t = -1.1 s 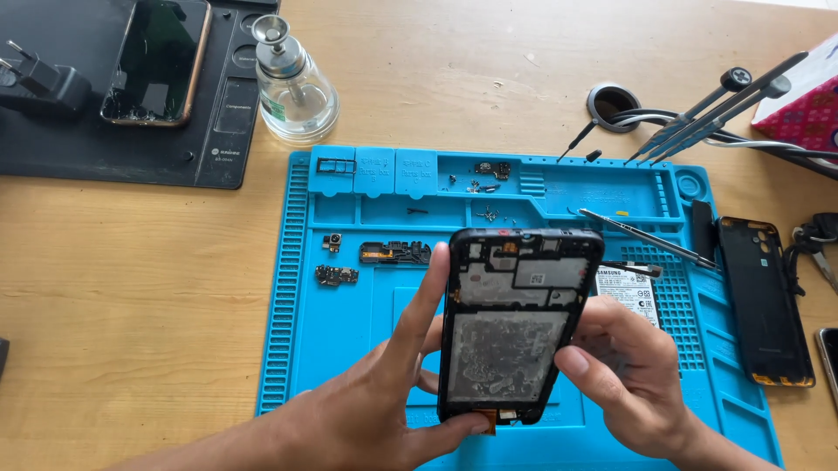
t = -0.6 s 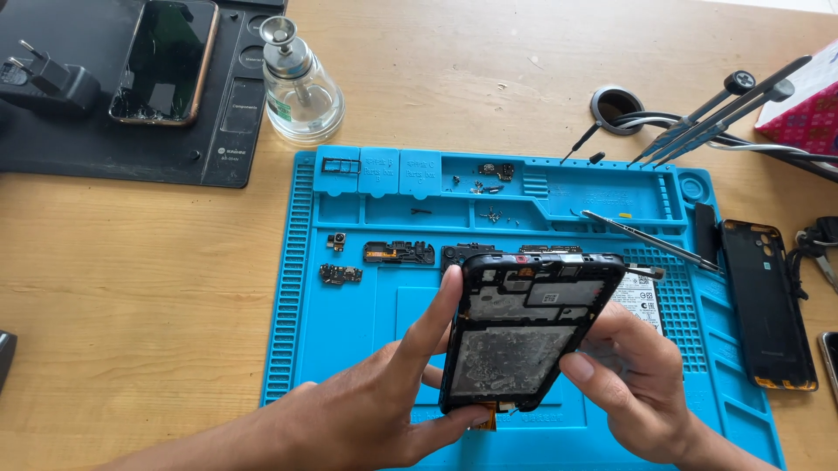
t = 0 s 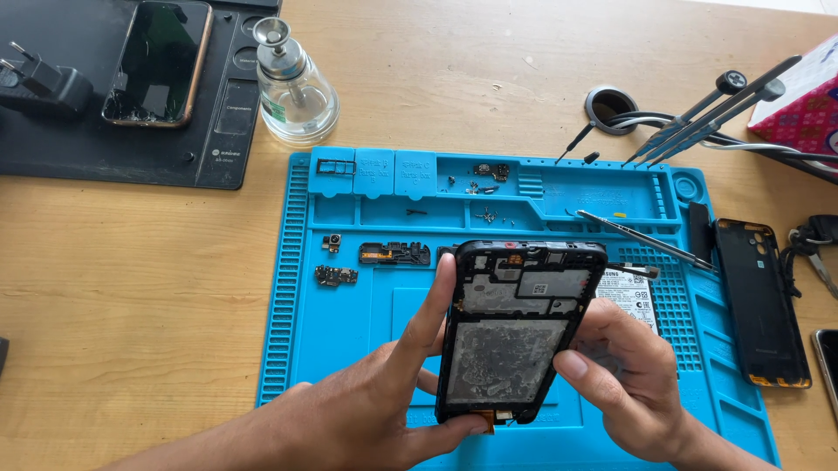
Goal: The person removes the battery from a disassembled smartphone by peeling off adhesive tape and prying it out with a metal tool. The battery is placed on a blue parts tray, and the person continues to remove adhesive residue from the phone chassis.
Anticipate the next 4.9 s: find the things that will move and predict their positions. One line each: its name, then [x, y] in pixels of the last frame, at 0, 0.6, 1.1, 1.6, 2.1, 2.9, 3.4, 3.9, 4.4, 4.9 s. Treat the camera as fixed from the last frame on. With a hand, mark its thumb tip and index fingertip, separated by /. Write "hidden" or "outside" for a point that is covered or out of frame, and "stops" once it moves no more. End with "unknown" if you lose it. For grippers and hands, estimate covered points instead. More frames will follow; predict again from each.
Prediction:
black smartphone chassis with orange flex cable: [512, 330] [514, 332] [504, 321] [493, 302] [483, 293] [446, 252] [463, 267] [472, 284] [478, 300] [482, 298]
left hand: [481, 431]/[446, 254] [478, 436]/[446, 263] [486, 442]/[436, 238] [489, 428]/[421, 214] [483, 411]/[402, 204] [461, 369]/[413, 208] [450, 392]/[416, 225] [440, 391]/[445, 220] [449, 410]/[408, 207] [456, 431]/[410, 208]
right hand: [570, 355]/[549, 332] [571, 355]/[550, 332] [573, 337]/[537, 310] [560, 351]/[544, 265] [562, 343]/[534, 260] [598, 375]/[565, 373] [603, 404]/[579, 372] [561, 394]/[577, 376] [593, 391]/[580, 357] [589, 395]/[585, 372]

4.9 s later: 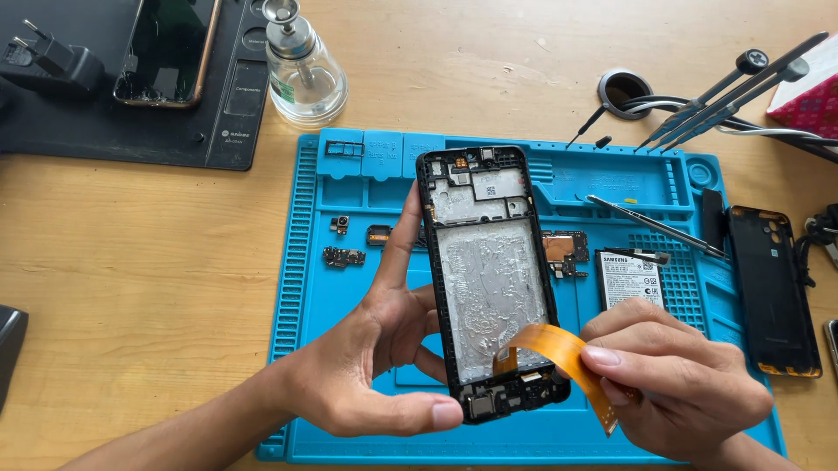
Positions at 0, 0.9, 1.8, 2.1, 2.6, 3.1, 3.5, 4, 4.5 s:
black smartphone chassis with orange flex cable: [488, 277] [482, 263] [486, 264] [492, 271] [473, 297] [434, 290] [432, 293] [429, 296] [443, 276]
left hand: [460, 404]/[418, 187] [483, 385]/[403, 196] [485, 390]/[408, 200] [488, 409]/[422, 201] [471, 432]/[455, 230] [460, 453]/[507, 280] [456, 459]/[509, 300] [454, 453]/[516, 310] [444, 388]/[495, 280]
right hand: [593, 376]/[590, 353] [597, 450]/[567, 436] outside/[520, 395] [538, 427]/[534, 392] [556, 450]/[556, 434] [528, 450]/[520, 447] [526, 442]/[538, 429] [531, 451]/[525, 438] [725, 209]/[762, 206]

